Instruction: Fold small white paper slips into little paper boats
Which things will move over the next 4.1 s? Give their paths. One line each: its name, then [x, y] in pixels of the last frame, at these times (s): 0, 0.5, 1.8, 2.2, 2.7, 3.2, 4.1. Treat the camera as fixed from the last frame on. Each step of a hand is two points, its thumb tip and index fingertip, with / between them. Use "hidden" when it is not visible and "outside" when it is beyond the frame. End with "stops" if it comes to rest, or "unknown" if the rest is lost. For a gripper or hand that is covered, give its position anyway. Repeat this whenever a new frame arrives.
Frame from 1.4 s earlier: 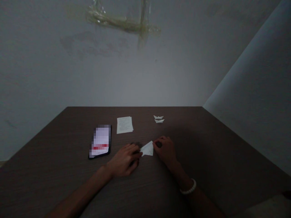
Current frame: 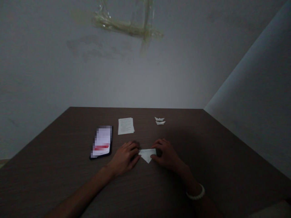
right hand: [153, 157]/[151, 150] [153, 157]/[153, 150] [150, 154]/[149, 148] [149, 153]/[147, 155] [148, 156]/[147, 155] [149, 156]/[149, 157] [147, 153]/[148, 154]

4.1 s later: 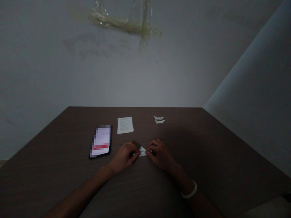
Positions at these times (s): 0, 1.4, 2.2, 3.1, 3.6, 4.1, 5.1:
left hand: [139, 153]/[138, 155] [137, 153]/[139, 155] [137, 158]/[144, 157] stops

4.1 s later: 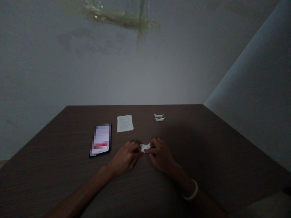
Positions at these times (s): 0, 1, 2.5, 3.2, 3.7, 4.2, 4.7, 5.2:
left hand: [138, 156]/[144, 156] [137, 158]/[145, 156] [137, 158]/[145, 156] [138, 158]/[145, 155] [140, 156]/[144, 156] [137, 149]/[139, 150] stops
right hand: [150, 152]/[144, 152] [149, 148]/[150, 147] [149, 149]/[150, 145] [153, 144]/[153, 144] [154, 147]/[150, 146] [149, 157]/[144, 156] [151, 157]/[150, 160] [150, 159]/[146, 156]

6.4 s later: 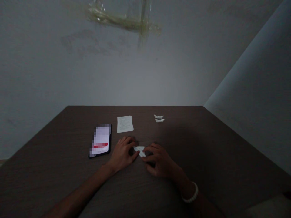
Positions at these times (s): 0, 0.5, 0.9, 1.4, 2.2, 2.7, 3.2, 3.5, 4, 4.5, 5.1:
left hand: [138, 152]/[137, 147] [133, 146]/[135, 146] [130, 144]/[133, 145] [137, 150]/[136, 141] [136, 150]/[138, 145] [135, 149]/[137, 151] [136, 151]/[137, 153] [136, 151]/[137, 153] [136, 151]/[138, 153] stops
right hand: [147, 165]/[142, 163] [147, 165]/[142, 163] [147, 164]/[142, 163] [147, 164]/[143, 162] [148, 160]/[145, 160] [149, 151]/[147, 144] [148, 152]/[147, 146] [149, 152]/[149, 152] [150, 150]/[148, 151] [149, 153]/[143, 154] [145, 157]/[144, 158]

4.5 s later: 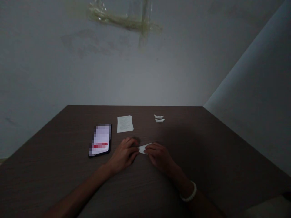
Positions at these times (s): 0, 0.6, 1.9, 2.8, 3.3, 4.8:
left hand: [137, 152]/[139, 153] [138, 151]/[139, 153] [130, 149]/[139, 149] [136, 150]/[139, 150] [136, 150]/[139, 150] [133, 150]/[139, 150]
right hand: [149, 153]/[143, 154] [145, 157]/[144, 158] [144, 157]/[138, 154] [146, 158]/[141, 157] [146, 158]/[140, 157] [145, 159]/[138, 153]

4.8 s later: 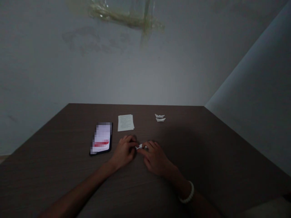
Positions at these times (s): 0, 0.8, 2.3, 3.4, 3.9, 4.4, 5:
left hand: [133, 148]/[139, 149] [138, 149]/[139, 148] [140, 152]/[143, 150] [140, 156]/[142, 157] [140, 156]/[142, 156] [141, 157]/[145, 156] [141, 159]/[147, 156]
right hand: [145, 157]/[138, 152] [151, 147]/[147, 140] [151, 148]/[148, 146] [151, 151]/[149, 151] [152, 150]/[149, 151] [150, 149]/[149, 150] [150, 149]/[149, 149]

